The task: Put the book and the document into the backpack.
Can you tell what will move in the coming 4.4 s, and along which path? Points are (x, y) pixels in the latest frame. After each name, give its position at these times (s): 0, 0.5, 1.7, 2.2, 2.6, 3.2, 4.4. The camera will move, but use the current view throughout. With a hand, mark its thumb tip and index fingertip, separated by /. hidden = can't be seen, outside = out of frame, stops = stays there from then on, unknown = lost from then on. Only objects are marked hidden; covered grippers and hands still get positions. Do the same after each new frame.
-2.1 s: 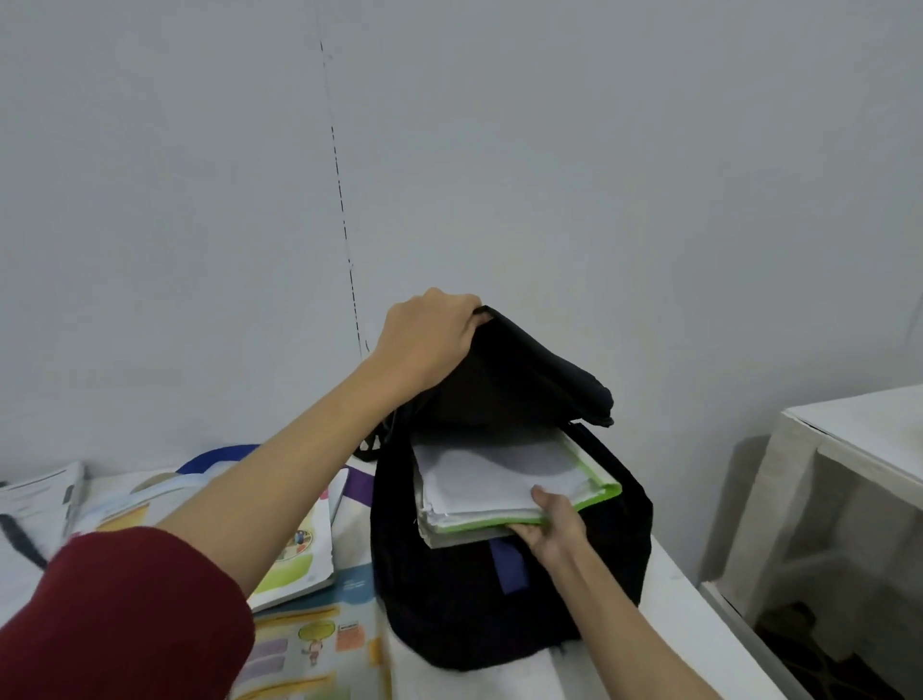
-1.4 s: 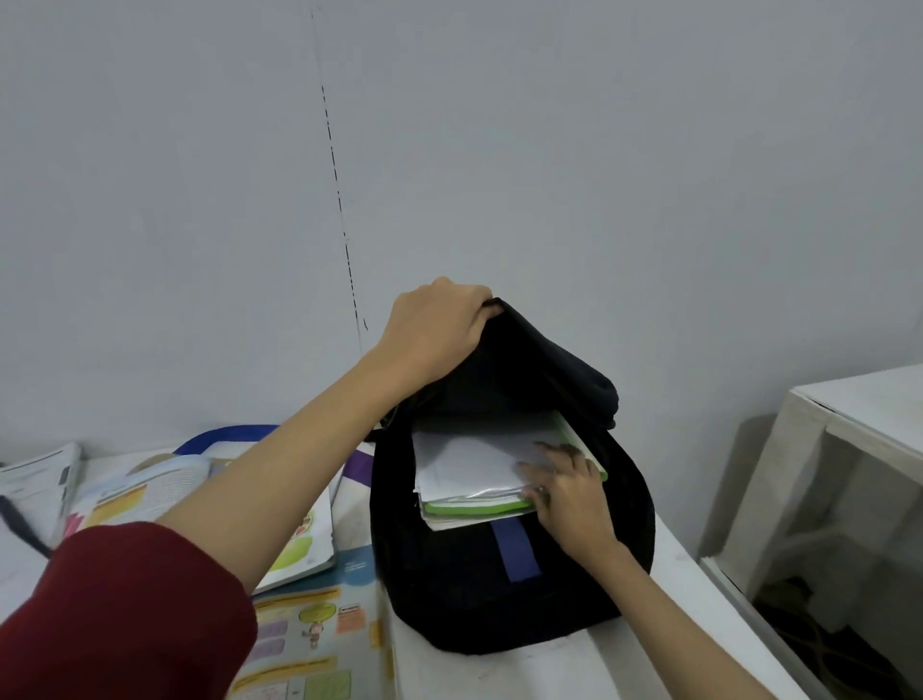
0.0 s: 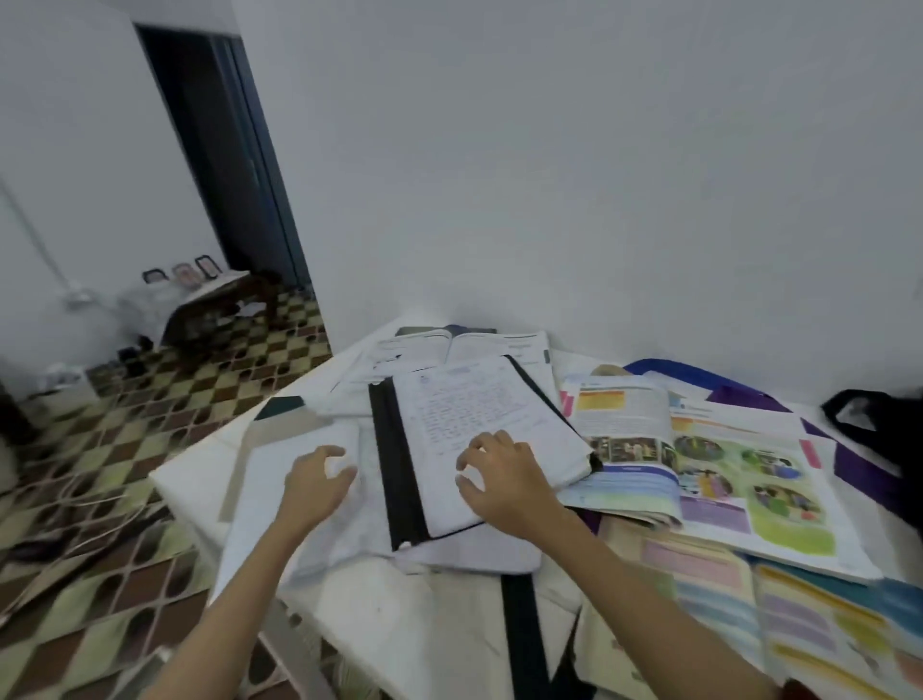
black backpack: (894, 440) (894, 440) (894, 440) (894, 440) (894, 440) (894, 440) outside
clear document file with black spine: (461, 447) (438, 455) (443, 444) (491, 455) (519, 445) (880, 446) outside
left hand: (351, 462)/(339, 451) (290, 493)/(228, 479) (418, 389)/(433, 380) (427, 426)/(396, 398) (456, 402)/(446, 387) (734, 351)/(727, 322) outside
right hand: (457, 468)/(458, 464) (361, 477)/(370, 456) (433, 363)/(425, 377) (543, 407)/(554, 425) (532, 410)/(551, 414) (914, 409)/outside outside

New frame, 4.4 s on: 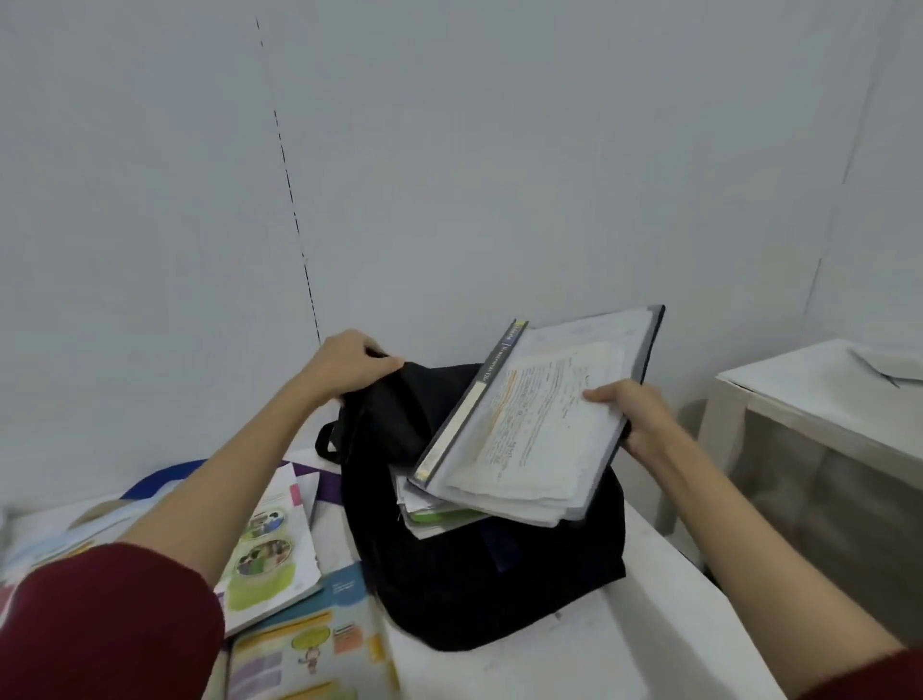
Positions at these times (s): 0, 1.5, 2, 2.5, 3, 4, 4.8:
black backpack: (476, 541) (472, 533) (478, 531) (475, 531) (483, 526) (281, 455) (281, 455)
clear document file with black spine: (541, 419) (514, 465) (493, 439) (469, 447) (468, 456) hidden hidden
left hand: (403, 351)/(388, 366) (481, 276)/(434, 295) (478, 281)/(429, 300) (481, 280)/(436, 296) (486, 285)/(442, 304) (54, 638)/(63, 640) outside
right hand: (583, 402)/(584, 387) (588, 464)/(621, 473) (512, 466)/(506, 459) (471, 454)/(476, 487) (538, 457)/(535, 436) (254, 573)/(271, 603) outside

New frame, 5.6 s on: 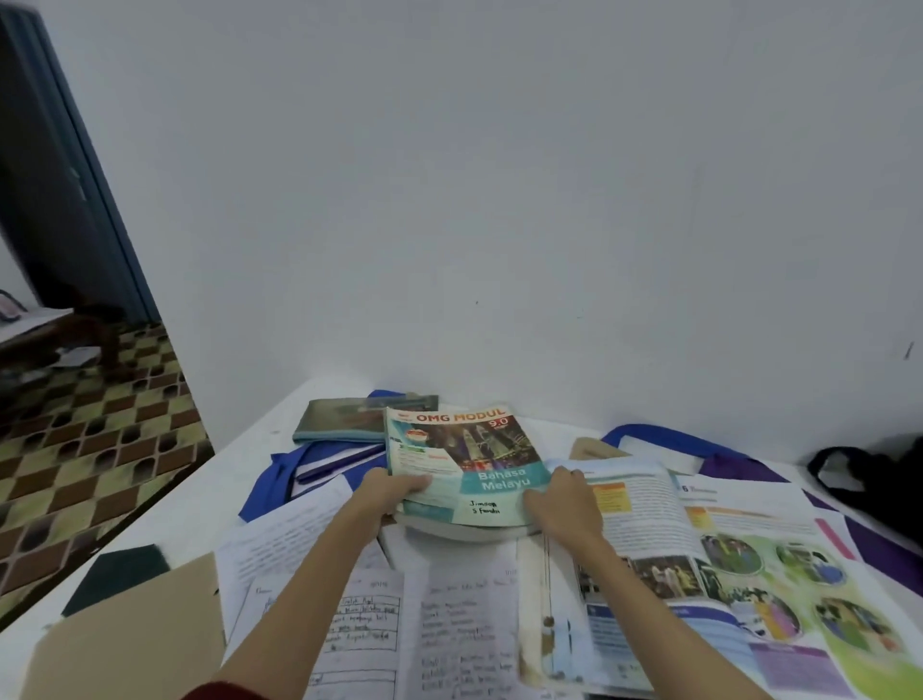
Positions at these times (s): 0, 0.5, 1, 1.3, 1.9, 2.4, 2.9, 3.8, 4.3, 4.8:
black backpack: (883, 488) (883, 488) (883, 488) (883, 488) outside outside outside outside outside outside
OMG Modul workbook: (464, 465) (557, 397) outside hidden hidden outside outside outside outside outside
left hand: (429, 483)/(416, 483) (470, 397)/(485, 382) outside outside outside outside outside outside outside outside
right hand: (530, 490)/(542, 487) (634, 372)/(707, 341) outside unknown

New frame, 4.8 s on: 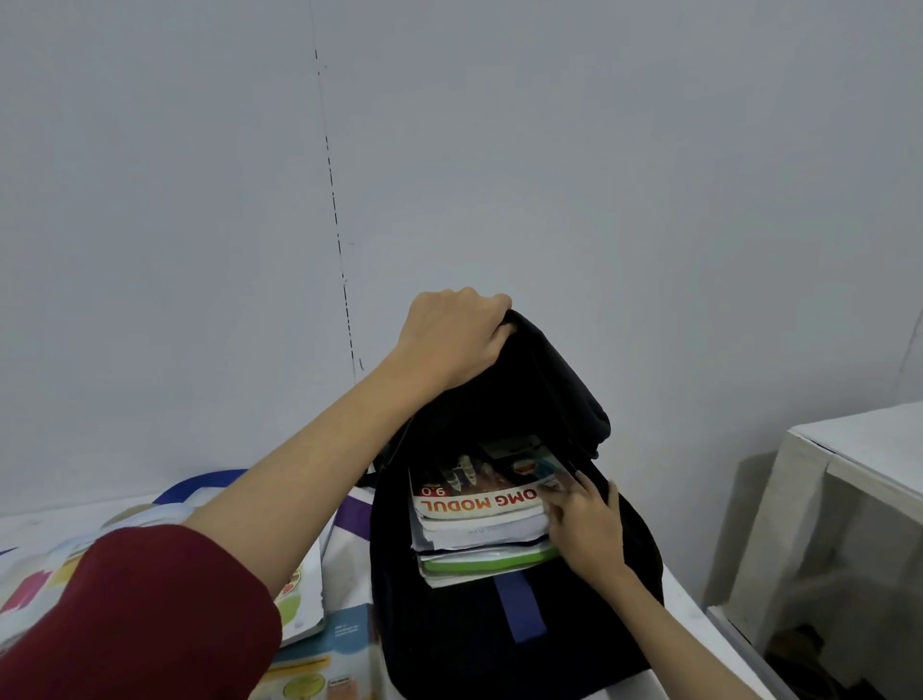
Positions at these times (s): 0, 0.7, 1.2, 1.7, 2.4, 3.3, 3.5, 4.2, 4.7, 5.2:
black backpack: (512, 580) (516, 578) (512, 537) (421, 540) (421, 540) (421, 540) (421, 540) (421, 540) (462, 439) (506, 618)
OMG Modul workbook: (483, 483) (479, 479) hidden hidden hidden hidden hidden hidden hidden (426, 503)
Bahasa Melayu textbook: (288, 592) (288, 592) (288, 592) (135, 606) (130, 564) (170, 483) (220, 463) (597, 479) (561, 567) (533, 503)
left hand: (514, 304)/(489, 303) (513, 310)/(488, 308) (424, 499)/(415, 506) outside (151, 562)/(176, 548) (185, 456)/(196, 439) (234, 403)/(257, 388) (485, 635)/(488, 597) (357, 418)/(359, 425) (516, 338)/(482, 339)
right hand: (549, 502)/(534, 487) (466, 497)/(467, 480) (456, 475)/(461, 498) (121, 617)/(152, 593) (262, 453)/(231, 493) (275, 464)/(337, 390) (340, 453)/(359, 414) (660, 490)/(645, 448) (639, 539)/(584, 503) (563, 510)/(558, 490)

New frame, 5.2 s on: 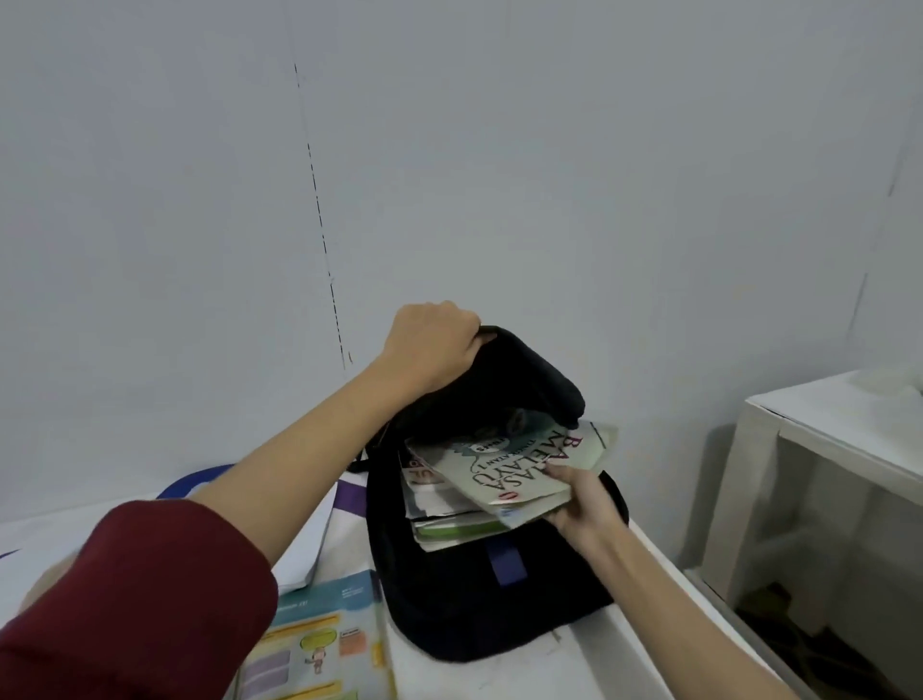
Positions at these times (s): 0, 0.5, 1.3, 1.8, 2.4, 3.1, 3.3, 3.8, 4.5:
black backpack: (490, 556) (493, 418) (490, 406) (491, 404) (505, 414) (507, 518) (514, 507) (499, 501) (499, 501)
Bahasa Melayu textbook: (512, 465) (468, 449) (460, 439) (466, 436) (478, 441) hidden hidden hidden hidden
brown exercise book: (300, 548) (300, 548) (300, 548) (300, 548) (300, 548) (300, 548) (300, 548) (300, 548) (284, 539)
left hand: (490, 320)/(461, 323) (477, 287)/(449, 300) (481, 257)/(468, 256) (493, 265)/(479, 266) (493, 275)/(479, 278) (430, 370)/(426, 375) (405, 478)/(410, 490) (117, 597)/(122, 591) (208, 562)/(206, 555)
right hand: (539, 472)/(535, 457) (458, 459)/(447, 452) (469, 473)/(490, 434) (464, 473)/(467, 437) (409, 477)/(415, 443) (458, 453)/(458, 459) (441, 452)/(441, 457) (264, 574)/(279, 567) (298, 520)/(297, 538)

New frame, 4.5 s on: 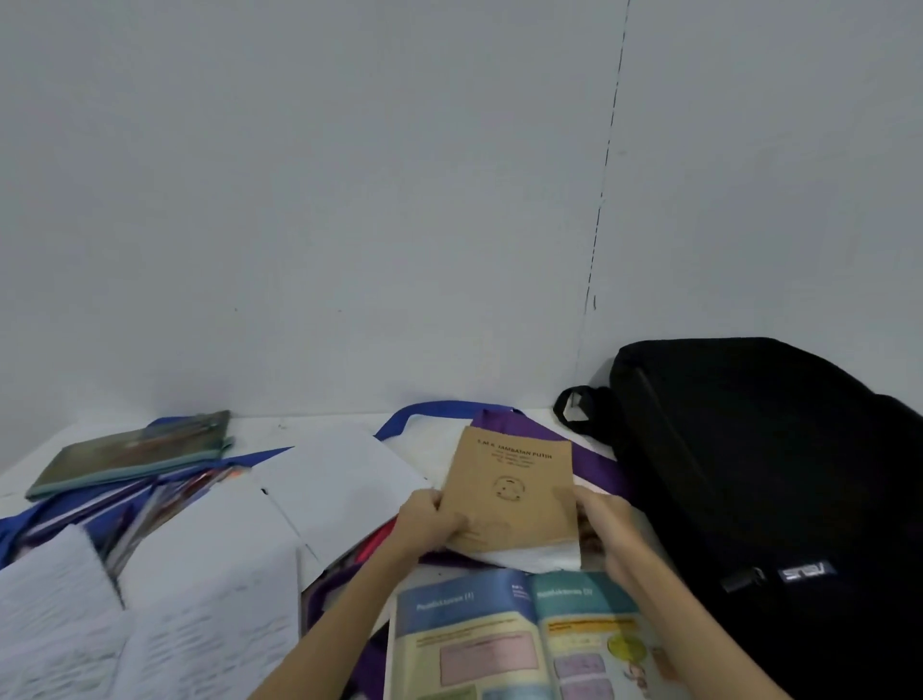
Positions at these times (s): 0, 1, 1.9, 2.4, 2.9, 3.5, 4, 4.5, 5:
black backpack: (772, 505) (772, 505) (772, 505) (761, 568) (788, 559) (805, 395) (794, 398) (796, 431) (798, 414)
brown exercise book: (511, 494) (613, 435) outside outside (891, 494) (745, 427) (734, 438) (736, 433) (719, 422)
left hand: (468, 515)/(455, 502) (551, 423)/(556, 383) (873, 517)/(826, 477) (756, 517)/(761, 535) outside/(880, 303) outside outside outside outside
right hand: (559, 491)/(556, 509) (680, 426)/(687, 399) outside outside outside (785, 413)/(755, 407) (761, 460)/(739, 417) (764, 462)/(744, 428) (749, 444)/(733, 421)

